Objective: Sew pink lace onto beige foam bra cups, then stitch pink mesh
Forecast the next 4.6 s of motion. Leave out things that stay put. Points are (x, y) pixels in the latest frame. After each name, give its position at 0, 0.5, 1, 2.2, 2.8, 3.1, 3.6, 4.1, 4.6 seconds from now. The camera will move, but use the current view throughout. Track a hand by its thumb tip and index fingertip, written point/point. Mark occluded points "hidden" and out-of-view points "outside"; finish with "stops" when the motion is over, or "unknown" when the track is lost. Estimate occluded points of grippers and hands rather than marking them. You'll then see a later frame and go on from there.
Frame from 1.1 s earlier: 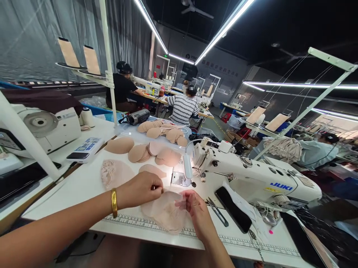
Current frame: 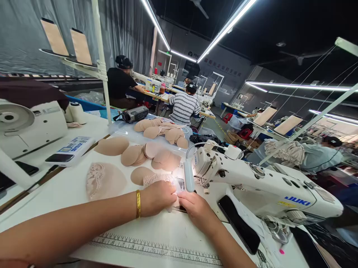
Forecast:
pink lace and mesh piece: (162, 183) (163, 184) (165, 182) (172, 177) (154, 215) (162, 216) (164, 229) (168, 227) (178, 239)
beige foam bra cup: hidden hidden hidden hidden (156, 223) (157, 239) (163, 238) (168, 235) (183, 227)
left hand: (165, 200)/(165, 205) (172, 199)/(170, 204) (177, 201)/(172, 202) (174, 184)/(176, 187) (148, 223)/(154, 221) (160, 242)/(165, 228) (153, 195)/(166, 203) (167, 208)/(171, 205) (164, 235)/(162, 244)
right hand: (184, 201)/(175, 203) (192, 206)/(181, 206) (191, 205)/(181, 204) (192, 199)/(184, 197) (165, 224)/(166, 212) (170, 232)/(167, 213) (173, 233)/(191, 206) (178, 232)/(192, 206) (185, 212)/(180, 210)

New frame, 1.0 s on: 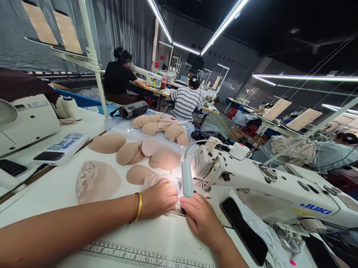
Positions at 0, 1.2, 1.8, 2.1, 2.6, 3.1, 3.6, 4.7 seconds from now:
pink lace and mesh piece: (162, 183) (170, 177) (147, 221) (156, 223) (159, 237) (163, 235) (173, 250) (187, 228)
beige foam bra cup: hidden hidden (143, 240) (141, 264) (152, 257) (158, 254) (178, 242) (189, 214)
left hand: (175, 203)/(169, 204) (172, 185)/(174, 187) (136, 235)/(147, 229) (147, 263)/(158, 239) (146, 200)/(161, 208) (159, 217)/(167, 212) (157, 245)/(154, 257) (171, 225)/(179, 228)
right hand: (190, 209)/(179, 208) (191, 202)/(183, 200) (159, 233)/(162, 217) (163, 244)/(163, 219) (168, 245)/(190, 210) (173, 242)/(191, 210) (183, 217)/(177, 215) (196, 199)/(182, 191)

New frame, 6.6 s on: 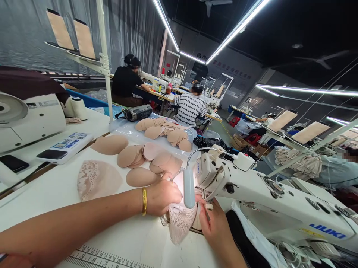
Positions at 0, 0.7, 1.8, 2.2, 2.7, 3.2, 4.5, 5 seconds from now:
pink lace and mesh piece: (181, 216) (178, 194) (181, 209) (178, 207) (179, 204) (180, 204) (182, 204) (178, 191)
beige foam bra cup: (182, 204) (179, 197) (183, 213) (175, 215) (179, 210) (181, 209) (184, 208) (178, 191)
left hand: (172, 204)/(173, 206) (173, 226)/(170, 211) (160, 210)/(162, 213) (165, 211)/(169, 215) (163, 203)/(171, 206) (164, 201)/(172, 205) (167, 204)/(170, 206) (170, 215)/(166, 219)
right hand: (204, 208)/(196, 198) (192, 211)/(184, 211) (202, 216)/(197, 221) (196, 212)/(187, 209) (192, 209)/(185, 197) (197, 208)/(190, 201) (199, 209)/(194, 204) (192, 219)/(182, 220)

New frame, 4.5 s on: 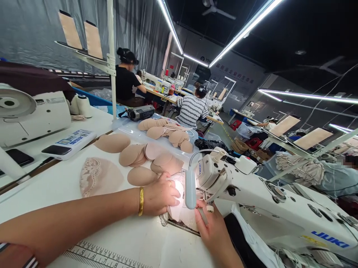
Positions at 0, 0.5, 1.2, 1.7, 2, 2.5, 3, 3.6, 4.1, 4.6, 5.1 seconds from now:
pink lace and mesh piece: (182, 205) (178, 191) (180, 182) (177, 178) stops
pink lace and mesh piece: (101, 176) (101, 176) (101, 176) (102, 195) (116, 242) (123, 230) (108, 251) (128, 250) (130, 250) (115, 262) outside
beige foam bra cup: (183, 208) (178, 191) (180, 179) (178, 176) stops
beige foam bra cup: hidden hidden hidden hidden hidden hidden (96, 145) (96, 145) (109, 144) (138, 212) outside
left hand: (167, 203)/(169, 206) (169, 215)/(165, 219) (170, 203)/(170, 205) (97, 240)/(111, 229) (116, 228)/(119, 212) (123, 206)/(119, 208) (129, 215)/(131, 204) (126, 167)/(126, 162) (120, 141)/(116, 142) (135, 203)/(134, 196) (141, 248)/(146, 229)
right hand: (198, 210)/(194, 205) (191, 220)/(182, 220) (193, 210)/(185, 206) (187, 217)/(179, 215) (164, 235)/(159, 225) (145, 213)/(151, 197) (136, 212)/(141, 204) (156, 208)/(159, 205) (159, 204)/(162, 201) (161, 213)/(164, 203) (162, 239)/(155, 223)

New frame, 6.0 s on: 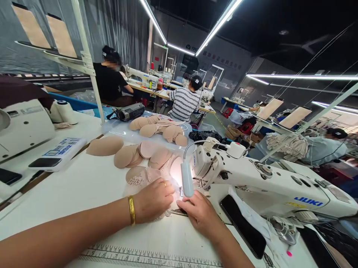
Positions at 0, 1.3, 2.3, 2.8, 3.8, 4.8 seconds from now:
pink lace and mesh piece: (154, 182) (161, 179) (154, 182) (156, 221) (169, 231) (167, 229)
beige foam bra cup: (171, 199) (179, 202) (171, 199) (155, 235) (167, 248) (165, 241)
left hand: (166, 200)/(162, 207) (177, 196)/(175, 199) (166, 197)/(175, 196) (151, 205)/(154, 200) (167, 215)/(172, 211) (168, 205)/(170, 205)
right hand: (189, 205)/(176, 204) (193, 202)/(186, 204) (182, 199)/(179, 196) (165, 238)/(180, 206) (194, 215)/(195, 199) (183, 225)/(189, 200)

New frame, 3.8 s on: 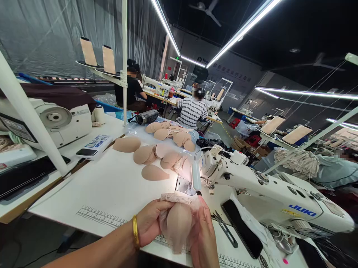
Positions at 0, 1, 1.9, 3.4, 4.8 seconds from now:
pink lace and mesh piece: (179, 216) (177, 214) (182, 229) (187, 210) (190, 200)
beige foam bra cup: (179, 224) (178, 218) (191, 223) (192, 203) (188, 190)
left hand: (179, 201)/(182, 200) (181, 193)/(181, 195) (176, 240)/(179, 238) (179, 201)/(176, 199) (186, 189)/(184, 195)
right hand: (200, 205)/(200, 197) (191, 211)/(195, 197) (195, 211)/(191, 204) (202, 198)/(190, 194) (203, 197)/(195, 192)

